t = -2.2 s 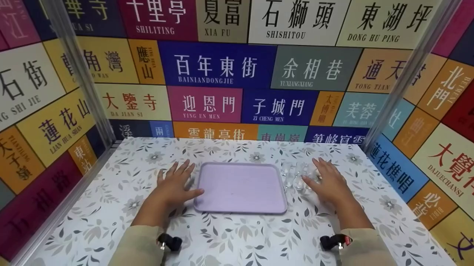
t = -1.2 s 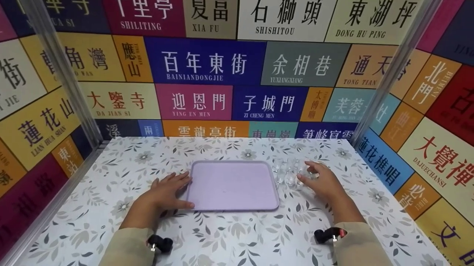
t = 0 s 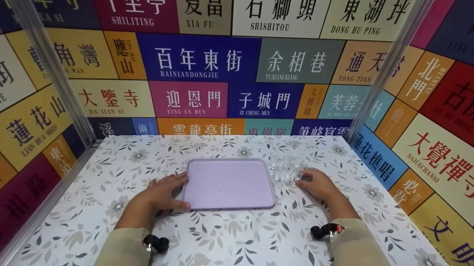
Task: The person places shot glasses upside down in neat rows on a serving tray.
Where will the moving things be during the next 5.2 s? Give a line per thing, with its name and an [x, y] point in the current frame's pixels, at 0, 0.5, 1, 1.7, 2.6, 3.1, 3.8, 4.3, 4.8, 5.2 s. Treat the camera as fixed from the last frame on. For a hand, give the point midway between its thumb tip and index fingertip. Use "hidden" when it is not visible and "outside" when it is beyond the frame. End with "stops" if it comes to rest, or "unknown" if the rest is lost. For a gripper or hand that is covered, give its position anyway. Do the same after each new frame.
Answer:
clear shot glass: [298, 175] [299, 172] [298, 162] [258, 153] [203, 157] [198, 172] [194, 183] stops
right hand: [302, 174] [303, 170] [300, 160] [260, 149] [210, 156] [200, 167] [197, 176] [207, 169] [235, 157] [256, 153]

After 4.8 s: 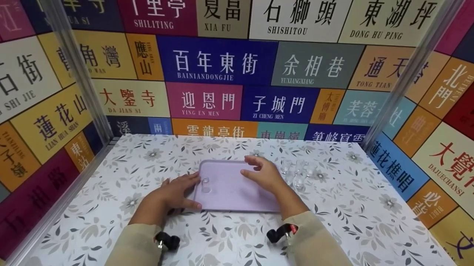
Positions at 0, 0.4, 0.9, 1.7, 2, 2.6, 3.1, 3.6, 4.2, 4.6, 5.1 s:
clear shot glass: [310, 168] [310, 168] [310, 168] [310, 168] [310, 168] [310, 170] [312, 167] [312, 159] [293, 148] [268, 150] [242, 155]
right hand: [248, 160] [269, 157] [293, 152] [313, 153] [315, 159] [313, 170] [315, 166] [316, 157] [297, 149] [273, 151] [249, 152]

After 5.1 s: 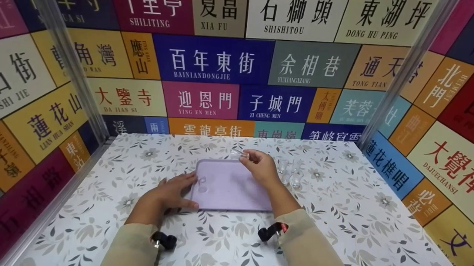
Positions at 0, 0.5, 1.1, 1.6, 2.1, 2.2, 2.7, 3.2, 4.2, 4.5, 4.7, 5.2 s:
clear shot glass: [238, 154] [225, 159] [219, 172] [216, 181] stops
right hand: [246, 151] [232, 154] [221, 166] [219, 173] [223, 170] [225, 169] [238, 165] [268, 159] [302, 161] [302, 167] [300, 171] [299, 176]

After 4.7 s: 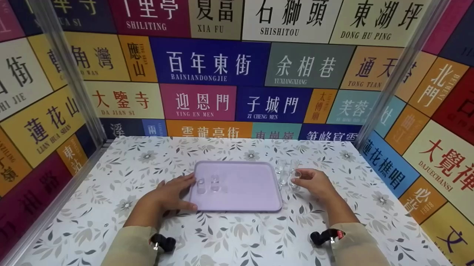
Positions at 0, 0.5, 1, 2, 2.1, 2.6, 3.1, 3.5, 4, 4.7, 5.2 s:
clear shot glass: [293, 181] [293, 181] [295, 176] [277, 155] [272, 154] [248, 156] [240, 161] [232, 171] [228, 182] stops
right hand: [298, 171] [296, 177] [299, 171] [282, 152] [276, 152] [256, 153] [242, 157] [233, 166] [231, 174] [233, 169] [246, 160]

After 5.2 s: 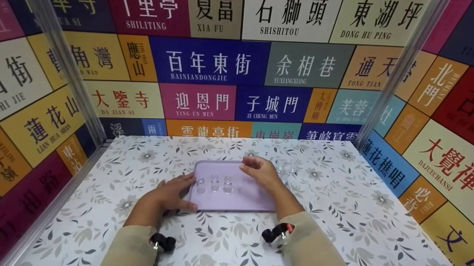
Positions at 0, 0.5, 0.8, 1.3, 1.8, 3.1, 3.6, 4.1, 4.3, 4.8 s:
clear shot glass: [283, 179] [283, 179] [283, 179] [283, 179] [283, 179] [282, 177] [279, 169] [265, 160] [257, 157] [255, 159]
right hand: [246, 159] [267, 156] [276, 155] [289, 157] [289, 163] [286, 173] [282, 163] [271, 157] [267, 155] [257, 154]

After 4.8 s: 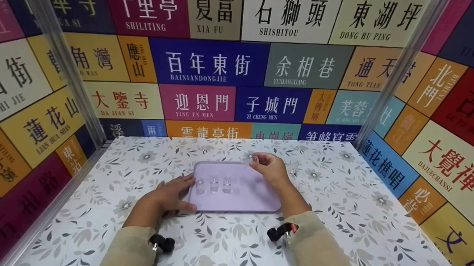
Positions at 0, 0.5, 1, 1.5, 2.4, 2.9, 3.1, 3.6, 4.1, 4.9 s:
clear shot glass: [254, 160] [248, 166] [240, 179] stops
right hand: [256, 155] [249, 161] [243, 172] [243, 171] [270, 152] [289, 148] [294, 149] [298, 154] [296, 163] [295, 157]

